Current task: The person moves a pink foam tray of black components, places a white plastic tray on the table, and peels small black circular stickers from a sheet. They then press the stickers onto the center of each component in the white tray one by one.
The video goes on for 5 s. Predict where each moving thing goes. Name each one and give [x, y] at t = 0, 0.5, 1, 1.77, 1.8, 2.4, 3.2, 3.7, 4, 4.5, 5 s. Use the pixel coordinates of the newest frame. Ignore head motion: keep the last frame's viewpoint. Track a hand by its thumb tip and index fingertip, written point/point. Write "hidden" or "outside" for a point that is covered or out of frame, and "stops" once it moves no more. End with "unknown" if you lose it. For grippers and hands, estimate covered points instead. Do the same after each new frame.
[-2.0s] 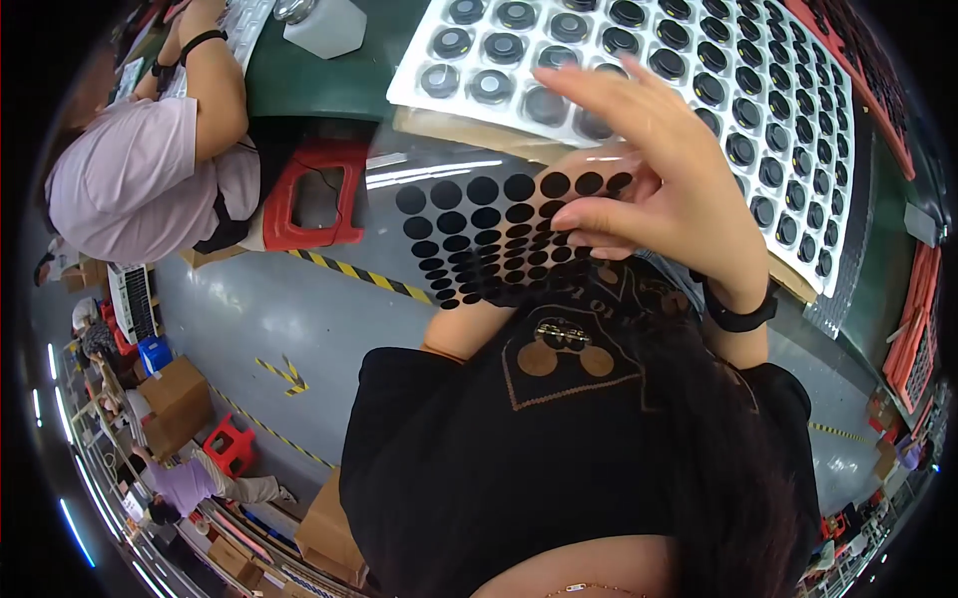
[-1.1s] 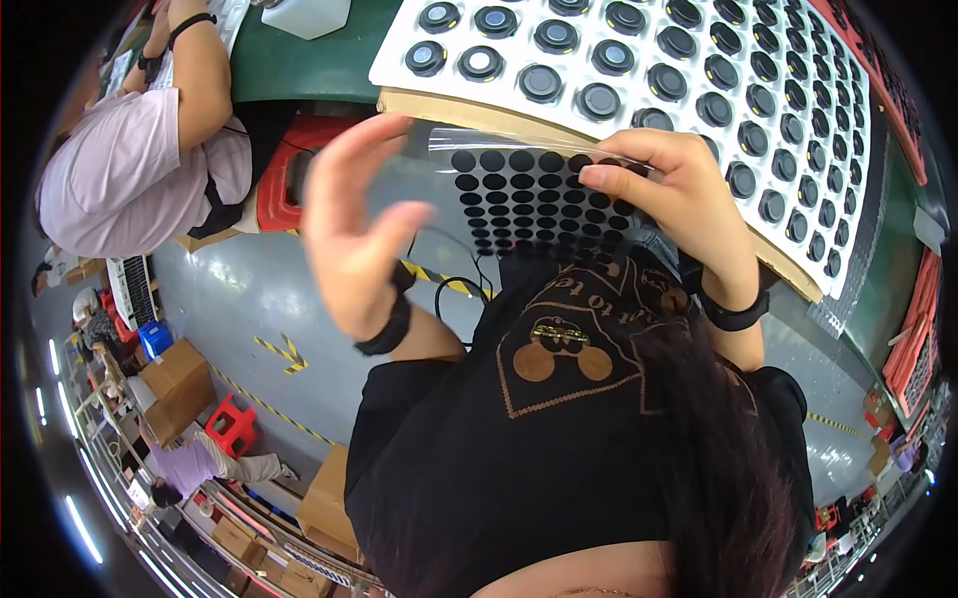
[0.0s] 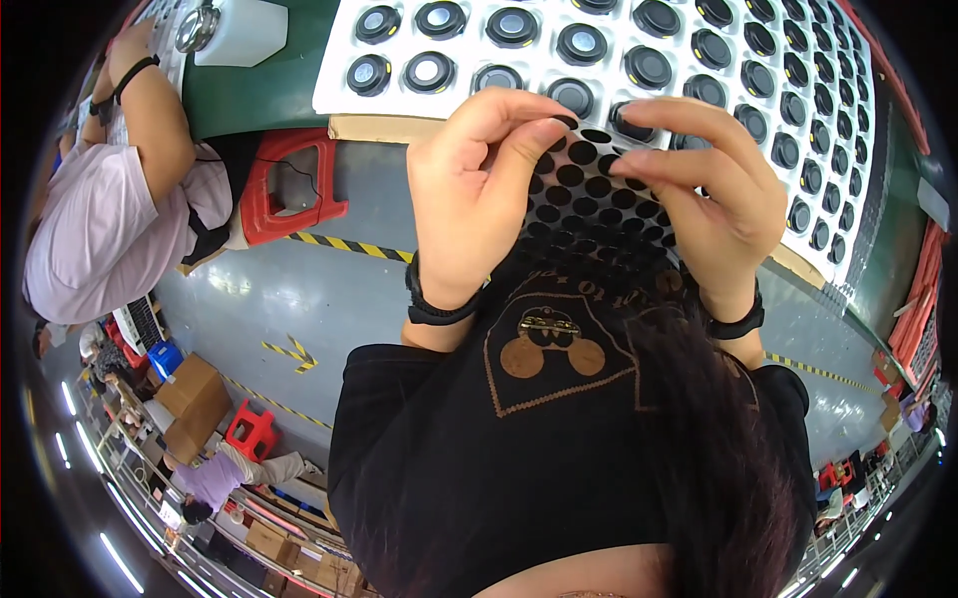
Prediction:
clear sheet of black round stickers: [591, 191] [603, 188] [595, 187] [578, 152] [577, 158] [560, 155] [572, 143] [569, 142] [568, 143] [565, 139] [558, 138]
small black round sticker: hidden hidden [631, 137] [694, 135] [719, 113] [626, 39] outside outside outside outside outside
small black round sticker: hidden hidden hidden hidden hidden hidden hidden hidden hidden [538, 42] [516, 40]
small black round sticker: hidden hidden [625, 72] [776, 66] [791, 38] outside hidden hidden hidden hidden hidden
left hand: [554, 121]/[559, 110] [560, 115]/[564, 113] [528, 108]/[528, 109] [501, 86]/[503, 82] [500, 83]/[501, 79] [501, 98]/[502, 93] [519, 99]/[515, 93] [524, 101]/[519, 95] [520, 102]/[516, 96] stops
right hand: [641, 152]/[648, 147] [631, 149]/[657, 73] [631, 151]/[685, 37] [651, 177]/[756, 49] [675, 169]/[782, 31] outside outside outside outside [528, 19]/outside [524, 32]/outside

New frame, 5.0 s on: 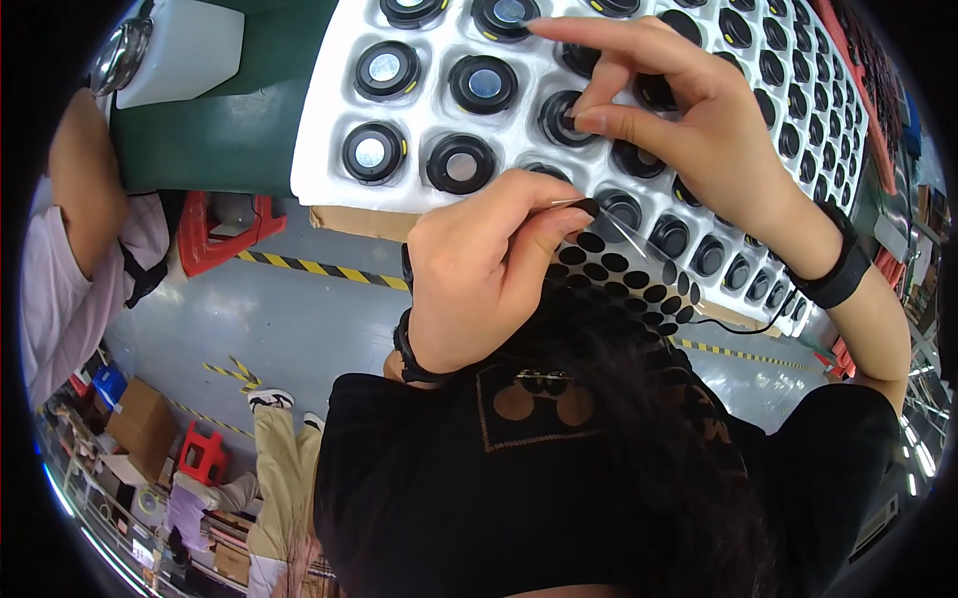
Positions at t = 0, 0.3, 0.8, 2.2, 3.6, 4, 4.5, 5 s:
clear sheet of black round stickers: [617, 272] [624, 274] [618, 276] hidden [597, 263] [565, 264] [572, 256] [612, 286]
small black round sticker: [570, 118] [576, 109] [565, 74] stops
small black round sticker: hidden hidden [650, 145] [646, 142] [681, 89] stops
right hand: [608, 137]/[558, 23] [594, 117]/[537, 25] [675, 155]/[671, 146] [659, 149]/[657, 134] [870, 292]/[870, 274] [881, 314]/[882, 295] [888, 342]/[890, 325] [867, 221]/[877, 193]

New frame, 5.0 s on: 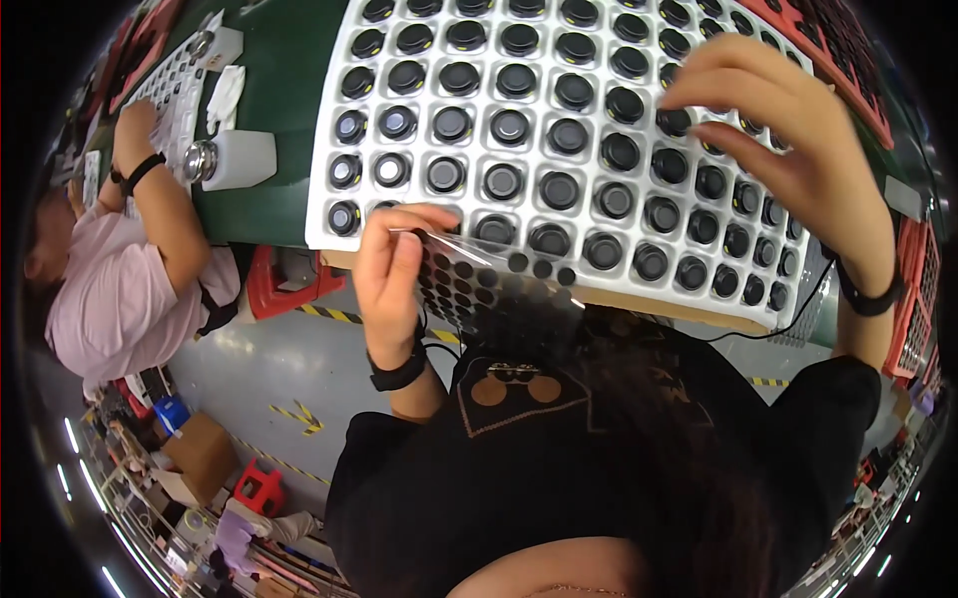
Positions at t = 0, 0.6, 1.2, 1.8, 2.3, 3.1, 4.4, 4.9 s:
clear sheet of black round stickers: [494, 292] [546, 275] [533, 281] [487, 296] [531, 291] [547, 295] stops
left hand: [414, 232]/[424, 232] [494, 205]/[487, 204] [483, 200]/[471, 207] [425, 212]/[416, 187] [460, 208]/[454, 211] [500, 202]/[487, 202] [502, 198]/[488, 198] [503, 197]/[490, 194]
right hand: [712, 142]/[677, 104] [524, 139]/[495, 118] [484, 139]/[481, 126] [444, 192]/[417, 167] [514, 126]/[505, 122] [511, 123]/[495, 114] [501, 121]/[495, 113] [498, 121]/[495, 110]

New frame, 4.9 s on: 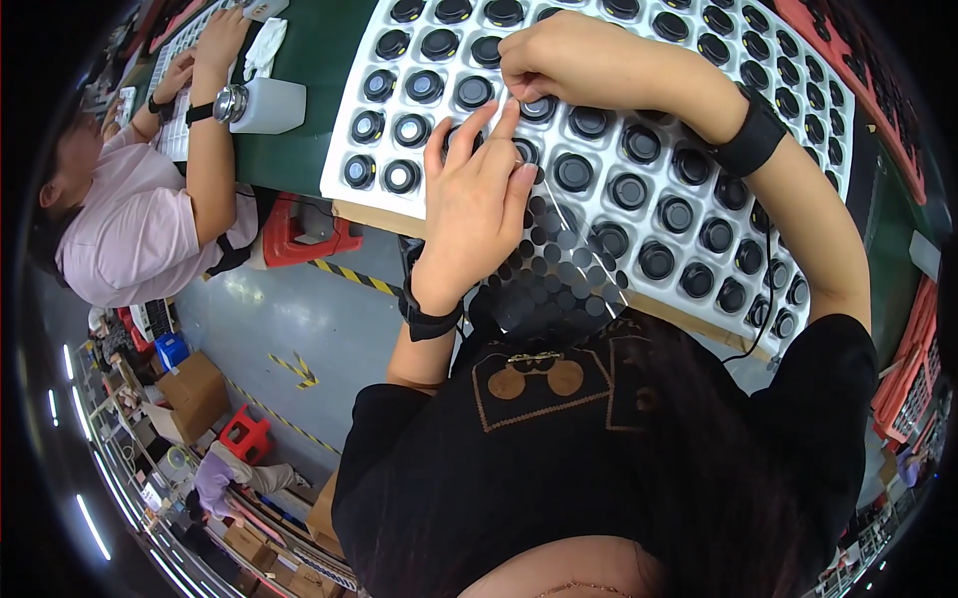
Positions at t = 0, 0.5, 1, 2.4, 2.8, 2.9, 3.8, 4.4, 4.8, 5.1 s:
clear sheet of black round stickers: [557, 269] [553, 271] [553, 269] [551, 273] [548, 278] [561, 276] [719, 279] [718, 284] [714, 285] [709, 287]
left hand: [527, 169]/[515, 164] [527, 167]/[516, 158] [526, 164]/[511, 161] [522, 165]/[511, 171] [524, 170]/[504, 181] [533, 170]/[512, 181] [768, 205]/[768, 184] stops
right hand: [533, 95]/[532, 84] [537, 97]/[531, 84] [533, 94]/[540, 86] [881, 158]/[877, 138] [816, 171]/[813, 155] [812, 169]/[810, 154] [814, 167]/[815, 161] stops

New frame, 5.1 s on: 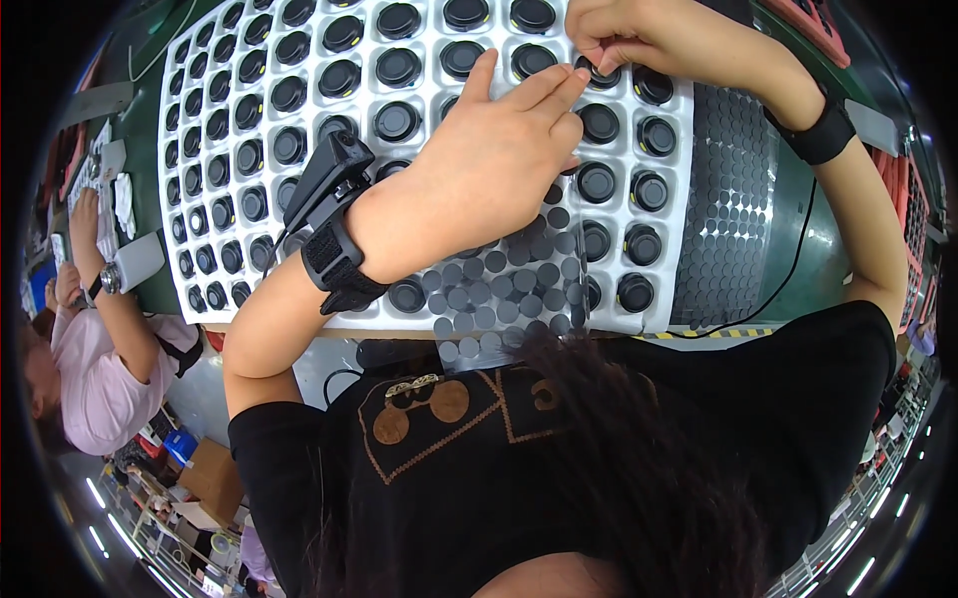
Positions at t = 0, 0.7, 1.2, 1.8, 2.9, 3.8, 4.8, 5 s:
clear sheet of black round stickers: [509, 289] [509, 288] [512, 289] [510, 292] [520, 292] [184, 258] [249, 246] [247, 244]
left hand: [557, 154]/[553, 124] [560, 156]/[553, 128] [562, 159]/[560, 130] [561, 159]/[554, 128] [570, 169]/[561, 140] [99, 238]/[114, 223] [180, 206]/[192, 210] [172, 207]/[186, 209]
right hand: [612, 72]/[614, 57] [611, 67]/[613, 65] [615, 69]/[618, 66] [608, 65]/[622, 25] [613, 51]/[620, 37] [651, 46]/[647, 27] [681, 69]/[681, 70] [674, 62]/[672, 59]

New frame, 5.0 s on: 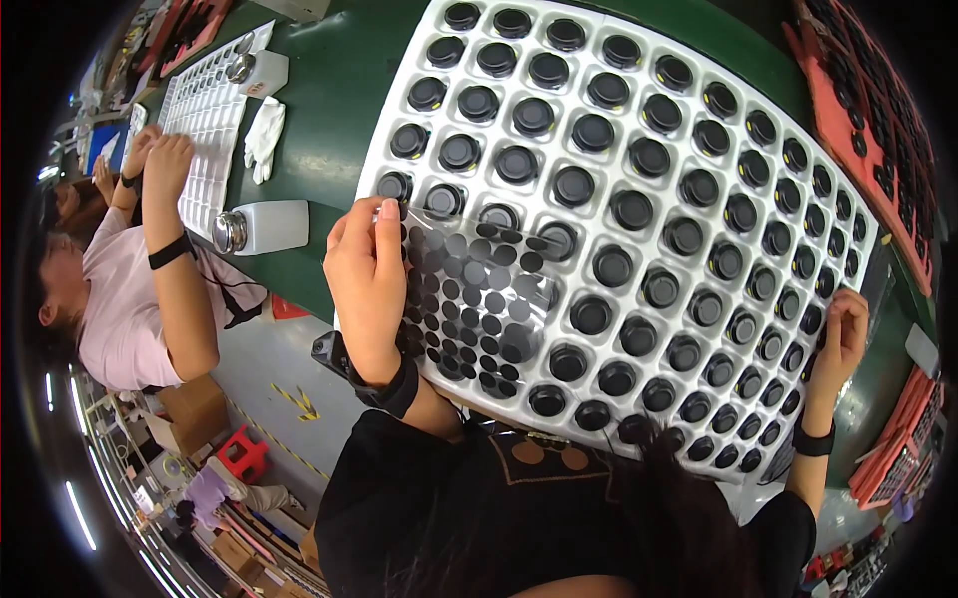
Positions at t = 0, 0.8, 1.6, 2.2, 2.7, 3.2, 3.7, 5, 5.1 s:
clear sheet of black round stickers: [472, 303] [601, 532] [584, 524] [583, 512] [589, 498] [584, 465] [602, 468] [558, 481] [560, 479]
small black round sticker: hidden hidden hidden hidden [606, 482] [632, 455] [634, 429] [578, 438] [581, 435]
left hand: [383, 208]/[388, 214] [592, 507]/[579, 487] [580, 524]/[578, 515] [586, 487]/[592, 491] [601, 469]/[599, 467] [578, 437]/[587, 434] [599, 441]/[601, 429] [541, 445]/[542, 438] [544, 445]/[546, 437]
right hand: [836, 304]/[836, 301] [620, 516]/[669, 490] [598, 503]/[606, 510] [597, 501]/[613, 503] [608, 484]/[623, 488] [600, 488]/[621, 490] [625, 455]/[641, 445] [566, 460]/[579, 456] [568, 456]/[580, 453]

